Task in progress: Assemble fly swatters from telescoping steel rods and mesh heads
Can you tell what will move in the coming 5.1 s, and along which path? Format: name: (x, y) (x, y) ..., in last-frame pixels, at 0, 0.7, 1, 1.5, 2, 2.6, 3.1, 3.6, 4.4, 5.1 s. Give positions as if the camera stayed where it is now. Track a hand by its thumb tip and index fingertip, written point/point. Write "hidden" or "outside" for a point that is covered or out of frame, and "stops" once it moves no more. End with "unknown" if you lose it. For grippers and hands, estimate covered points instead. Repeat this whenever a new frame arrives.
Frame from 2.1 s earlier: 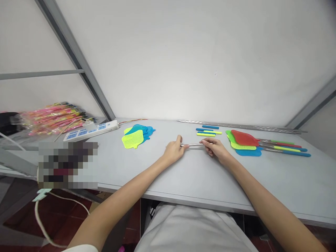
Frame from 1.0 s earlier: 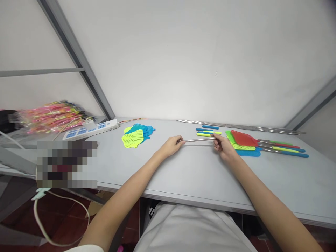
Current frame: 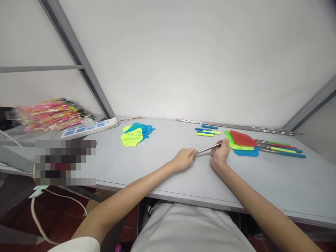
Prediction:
telescoping steel rod: (208, 148) (208, 143) (209, 143) (209, 146) (205, 141) (202, 139) (199, 137) (195, 136) (194, 137) (193, 139)
neon yellow mesh swatter head: (131, 138) (131, 138) (131, 138) (131, 138) (131, 138) (131, 138) (131, 138) (131, 138) (133, 136) (139, 130)
left hand: (197, 151)/(195, 161) (197, 149)/(192, 156) (196, 150)/(190, 158) (197, 151)/(192, 159) (191, 142)/(190, 150) (187, 136)/(181, 145) (182, 133)/(179, 144) (177, 131)/(178, 140) (142, 132)/(125, 130) (134, 124)/(132, 125)
right hand: (229, 138)/(220, 144) (226, 131)/(221, 138) (227, 130)/(222, 136) (227, 134)/(221, 141) (220, 134)/(218, 137) (218, 134)/(215, 136) (213, 135)/(213, 138) (210, 135)/(207, 141) (208, 137)/(206, 141) (208, 137)/(205, 142)

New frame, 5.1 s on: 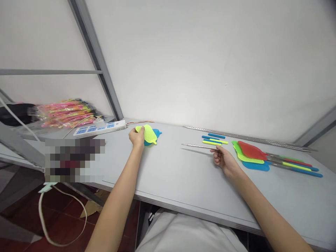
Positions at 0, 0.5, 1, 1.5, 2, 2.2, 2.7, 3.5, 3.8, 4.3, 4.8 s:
telescoping steel rod: (201, 146) (199, 147) (199, 146) (200, 145) (204, 143) (210, 146) (218, 146) (216, 146) (216, 147) stops
neon yellow mesh swatter head: (148, 134) (167, 134) (170, 134) (171, 133) (173, 133) (177, 141) (180, 142) (181, 146) stops
left hand: (143, 127)/(141, 128) (159, 131)/(162, 131) (162, 132)/(164, 133) (163, 131)/(165, 132) (169, 135)/(169, 131) (175, 143)/(177, 134) (178, 144)/(181, 138) (179, 148)/(184, 142) (179, 148)/(184, 143) (180, 149)/(184, 143) (183, 148)/(186, 144)
right hand: (216, 146)/(213, 151) (214, 147)/(211, 152) (215, 146)/(212, 151) (216, 145)/(213, 150) (221, 144)/(217, 148) (227, 143)/(224, 147) (242, 140)/(234, 145) (240, 141)/(233, 145) stops

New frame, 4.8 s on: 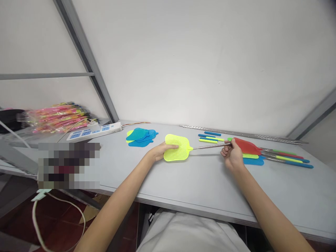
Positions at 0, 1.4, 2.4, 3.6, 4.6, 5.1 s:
telescoping steel rod: (212, 147) (220, 149) (228, 151) (225, 144) (203, 141) (192, 153)
neon yellow mesh swatter head: (177, 148) (188, 155) (199, 166) (193, 155) (172, 140) (156, 140)
left hand: (179, 148)/(183, 143) (192, 152)/(194, 148) (204, 161)/(203, 156) (184, 146)/(198, 148) (181, 142)/(185, 139) (171, 142)/(172, 135)
right hand: (233, 138)/(227, 142) (242, 143)/(239, 145) (254, 137)/(246, 147) (244, 135)/(236, 135) (223, 139)/(217, 139) (206, 157)/(204, 156)

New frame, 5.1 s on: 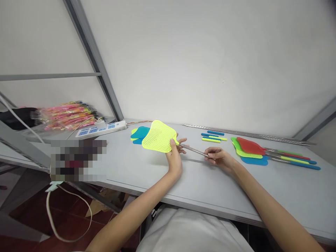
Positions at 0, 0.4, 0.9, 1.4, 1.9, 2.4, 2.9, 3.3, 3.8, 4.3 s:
telescoping steel rod: (195, 150) (194, 152) (196, 151) (195, 160) (193, 156) (192, 156) (192, 156) (192, 156) (191, 154) (189, 152)
neon yellow mesh swatter head: (160, 137) (160, 137) (165, 142) (163, 184) (158, 175) (157, 171) (156, 171) (155, 171) (154, 173) (150, 177)
neon yellow handle grip: (211, 140) (211, 140) (211, 140) (211, 140) (211, 140) (210, 141) (210, 146) (210, 147) (213, 142) (213, 147)
left hand: (174, 139)/(176, 133) (177, 139)/(176, 134) (184, 143)/(184, 135) (206, 157)/(209, 150) (200, 152)/(202, 149) (198, 152)/(201, 151) (198, 152)/(201, 151) (197, 152)/(200, 151) (194, 149)/(199, 149) (190, 147)/(197, 145)
right hand: (209, 156)/(206, 154) (208, 157)/(201, 152) (209, 154)/(202, 147) (207, 151)/(201, 146) (212, 142)/(210, 141) (209, 142)/(208, 142) (210, 143)/(208, 145) (209, 143)/(209, 146) (211, 142)/(213, 141) (210, 146)/(208, 137)

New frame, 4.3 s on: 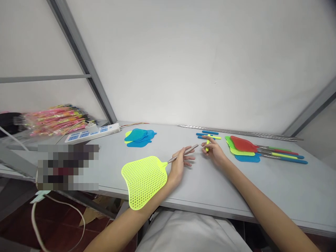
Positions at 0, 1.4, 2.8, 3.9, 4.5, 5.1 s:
telescoping steel rod: (184, 153) (181, 151) (189, 157) (186, 161) (181, 158) (171, 155)
neon yellow mesh swatter head: (144, 181) (143, 180) (152, 177) (145, 169) (145, 153) (145, 131)
neon yellow handle grip: (207, 146) (206, 145) (209, 150) (204, 158) (200, 161) (187, 168)
left hand: (185, 148)/(191, 146) (180, 145)/(189, 143) (194, 153)/(201, 160) (189, 151)/(200, 153) (184, 148)/(191, 152) (161, 137)/(159, 145)
right hand: (205, 146)/(202, 137) (207, 148)/(201, 143) (209, 143)/(205, 143) (201, 148)/(197, 152) (196, 155)/(198, 166) (185, 162)/(186, 171)

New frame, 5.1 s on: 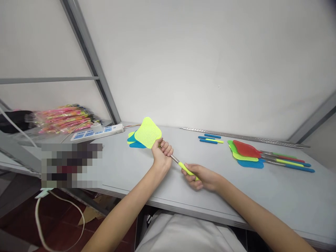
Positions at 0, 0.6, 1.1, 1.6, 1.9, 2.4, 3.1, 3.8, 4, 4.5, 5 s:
telescoping steel rod: (173, 157) (180, 154) (182, 155) (179, 155) (179, 155) (180, 153) (179, 156) (178, 156) (179, 156) (186, 153) (193, 146)
neon yellow mesh swatter head: (148, 133) (159, 129) (162, 129) (162, 132) (161, 132) (162, 129) (158, 133) (158, 133) (158, 133) (159, 140) (163, 149)
neon yellow handle grip: (188, 172) (193, 170) (194, 169) (192, 168) (191, 168) (189, 165) (190, 170) (193, 172) (194, 170) (204, 163) (209, 145)
left hand: (163, 139)/(161, 147) (175, 140)/(173, 147) (178, 141)/(176, 149) (176, 141)/(174, 149) (174, 140)/(173, 148) (172, 136)/(178, 141) (169, 140)/(176, 147) (168, 140)/(176, 146) (168, 141)/(177, 146) (173, 143)/(180, 146) (180, 144)/(185, 144)
right hand: (186, 166)/(187, 175) (190, 164)/(192, 172) (191, 165)/(194, 171) (190, 163)/(192, 170) (190, 163)/(189, 171) (188, 163)/(187, 169) (187, 167)/(188, 174) (187, 168)/(191, 172) (188, 167)/(190, 172) (199, 154)/(197, 160) (216, 141)/(216, 142)

